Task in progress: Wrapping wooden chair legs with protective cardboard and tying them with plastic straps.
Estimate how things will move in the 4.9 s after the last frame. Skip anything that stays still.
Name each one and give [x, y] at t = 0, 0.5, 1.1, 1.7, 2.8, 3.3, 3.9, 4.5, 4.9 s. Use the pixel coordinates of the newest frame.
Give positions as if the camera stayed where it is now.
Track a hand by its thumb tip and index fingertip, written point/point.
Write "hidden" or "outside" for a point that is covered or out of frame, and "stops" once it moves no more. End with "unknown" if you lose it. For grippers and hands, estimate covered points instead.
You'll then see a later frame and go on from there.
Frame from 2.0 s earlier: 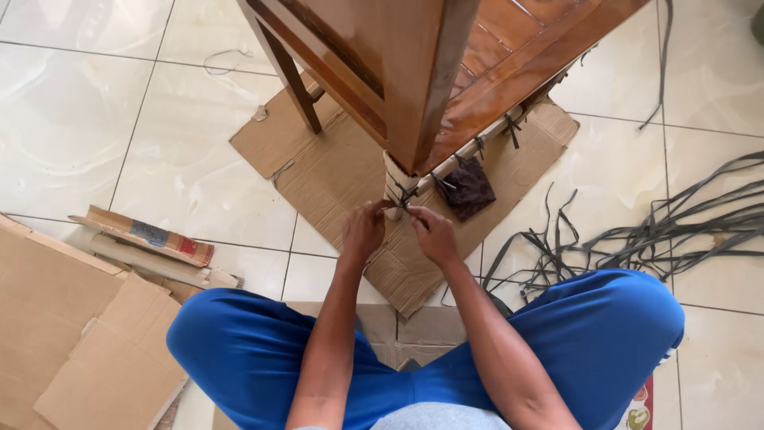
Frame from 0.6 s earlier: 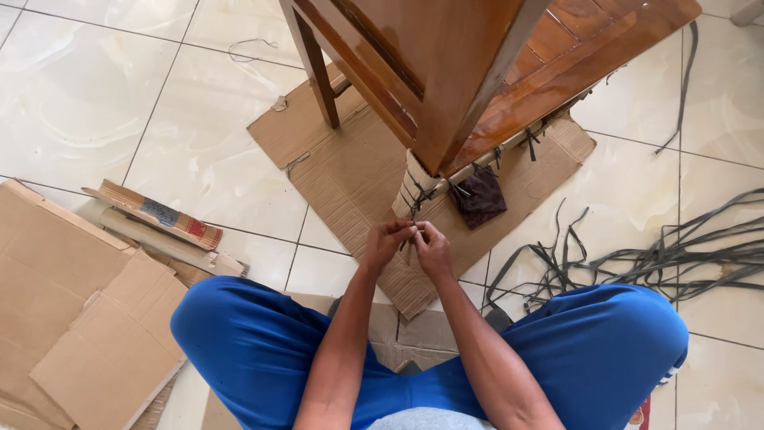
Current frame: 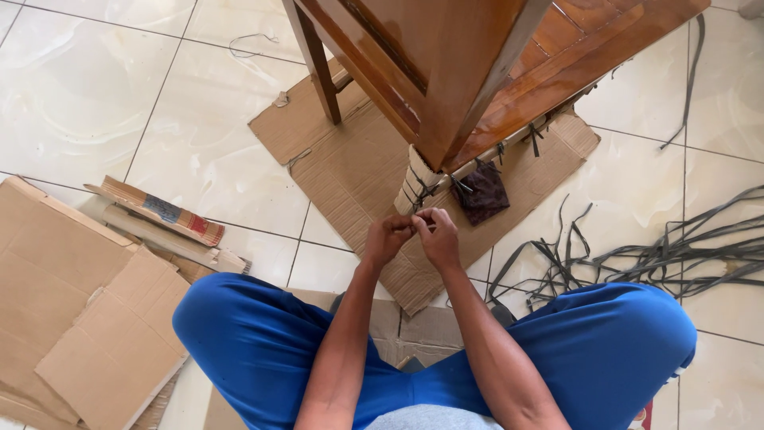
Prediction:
black plastic strap: [415, 216] [405, 215] [412, 213] [412, 209] [416, 204] [419, 202] [425, 201] stops
left hand: [413, 234]/[416, 223] [405, 220]/[400, 211] [411, 209]/[411, 211] [410, 208]/[410, 210] [408, 216]/[406, 212] [409, 215]/[407, 212] [428, 238]/[426, 234] [476, 262]/[476, 260] [491, 276]/[490, 274]
right hand: [414, 220]/[417, 216] [412, 222]/[406, 216] [415, 216]/[413, 216] [416, 218]/[412, 214] [424, 205]/[425, 209] [424, 201]/[424, 206] [486, 193]/[469, 195] [491, 261]/[489, 261] [501, 287]/[502, 284]

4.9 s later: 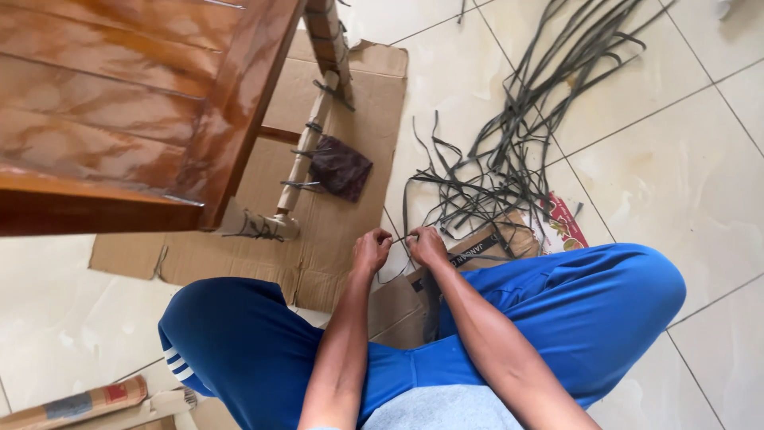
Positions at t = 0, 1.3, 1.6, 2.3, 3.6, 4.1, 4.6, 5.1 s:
black plastic strap: hidden [476, 205] [474, 179] [382, 208] [294, 249] [278, 249] [278, 249] [274, 255]
left hand: [391, 240]/[391, 238] [396, 245]/[397, 242] [406, 228]/[407, 224] [372, 198]/[375, 198] [248, 258]/[246, 253] [253, 244]/[257, 237] [259, 237]/[261, 234] [255, 267]/[259, 266]
right hand: [409, 240]/[411, 235] [474, 213]/[473, 201] [473, 182]/[474, 174] [399, 222]/[396, 214] [339, 230]/[340, 233] [287, 243]/[285, 239] [293, 250]/[283, 242] [288, 256]/[285, 249]

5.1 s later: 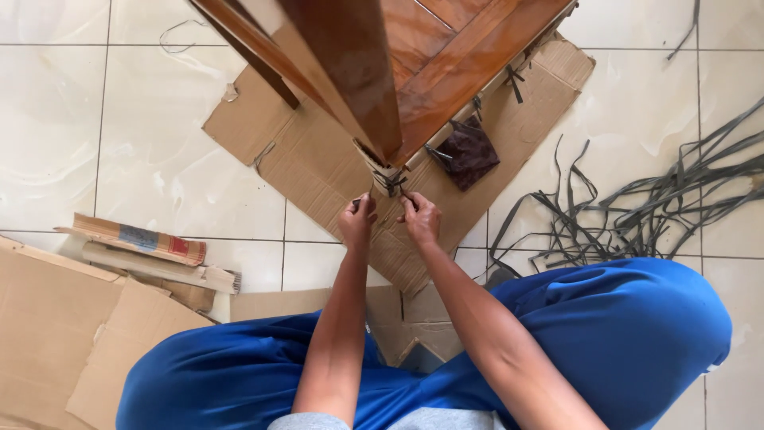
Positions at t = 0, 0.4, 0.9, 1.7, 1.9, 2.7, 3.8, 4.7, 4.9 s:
black plastic strap: [388, 195] [387, 193] [385, 213] [392, 206] [387, 206] [391, 204] [392, 203] [388, 199] [386, 194]
left hand: [365, 196]/[366, 197] [366, 196]/[368, 196] [381, 204]/[380, 205] [386, 216]/[385, 213] [386, 216]/[386, 212] [387, 220]/[389, 212] [392, 202]/[388, 199] [372, 203]/[372, 201] [370, 196]/[374, 194]
right hand: [404, 202]/[402, 194] [403, 196]/[399, 189] [389, 218]/[386, 212] [406, 211]/[406, 210] [381, 206]/[386, 200] [393, 211]/[390, 203] [394, 206]/[395, 202] [405, 206]/[402, 200] [403, 205]/[396, 198]

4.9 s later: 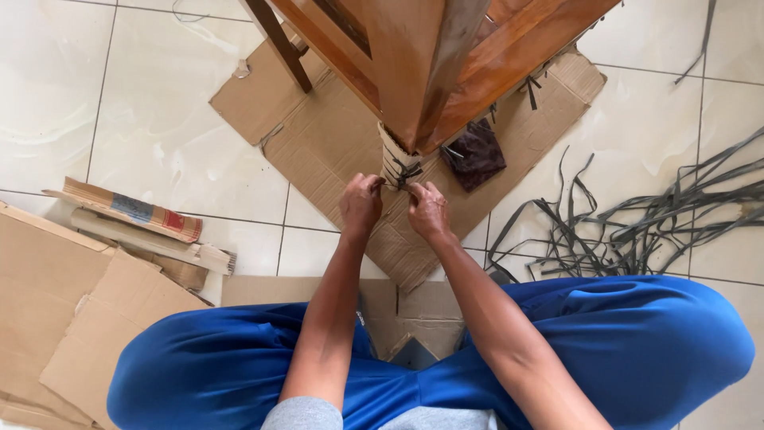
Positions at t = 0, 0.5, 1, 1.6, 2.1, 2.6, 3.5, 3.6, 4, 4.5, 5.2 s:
left hand: [379, 186]/[384, 184] [377, 183]/[386, 184] [393, 204]/[389, 197] [402, 203]/[397, 195] [397, 205]/[396, 193] [396, 197]/[393, 200] [398, 184]/[397, 188] [399, 184]/[399, 188] [398, 192]/[396, 187] [396, 196]/[396, 189] [394, 185]/[393, 183]

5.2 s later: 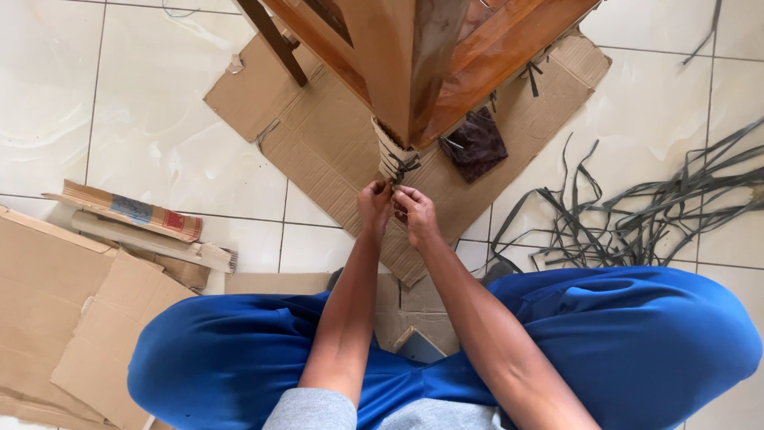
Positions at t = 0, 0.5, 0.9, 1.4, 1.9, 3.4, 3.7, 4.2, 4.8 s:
left hand: [391, 184]/[391, 181] [392, 186]/[390, 185] [399, 185]/[398, 192] [395, 186]/[395, 186] [405, 190]/[400, 188] [455, 219]/[452, 216] [421, 201]/[417, 201] [330, 127]/[333, 117] [169, 9]/[165, 12]
right hand: [396, 193]/[397, 187] [403, 197]/[406, 190] [403, 195]/[406, 190] [408, 185]/[411, 179] [432, 186]/[434, 179] [481, 224]/[480, 221] [494, 173]/[491, 157] [388, 224]/[401, 133] [343, 195]/[383, 171]

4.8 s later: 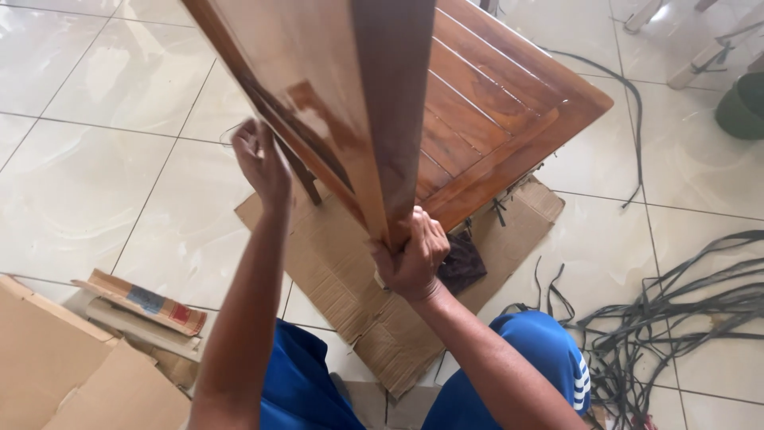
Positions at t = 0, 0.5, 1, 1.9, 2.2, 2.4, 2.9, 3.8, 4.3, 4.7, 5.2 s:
varnished wooden chair: [400, 125] [404, 118] [404, 116] [416, 116] [418, 125] [410, 125] [446, 121] [487, 111] [459, 140] stops
flat cardboard mat: [388, 275] [388, 275] [396, 258] [408, 250] [411, 252] [412, 256] [425, 243] [426, 235] stops
left hand: [263, 121]/[256, 122] [240, 71]/[262, 67] [248, 69]/[264, 81] [281, 167]/[289, 181] [301, 191]/[311, 205] [297, 201]/[317, 207] [391, 210]/[413, 203] [496, 225]/[512, 203] [441, 251]/[440, 256] [402, 311]/[403, 309] [391, 321]/[394, 320]
right hand: [366, 244]/[395, 233] [371, 225]/[392, 218] [387, 215]/[408, 211] [547, 164]/[543, 142] [553, 146]/[566, 142] [480, 172]/[540, 151] [569, 120]/[591, 104] [538, 200]/[528, 185] [446, 282]/[451, 276] [397, 342]/[401, 335] [392, 343]/[393, 337]

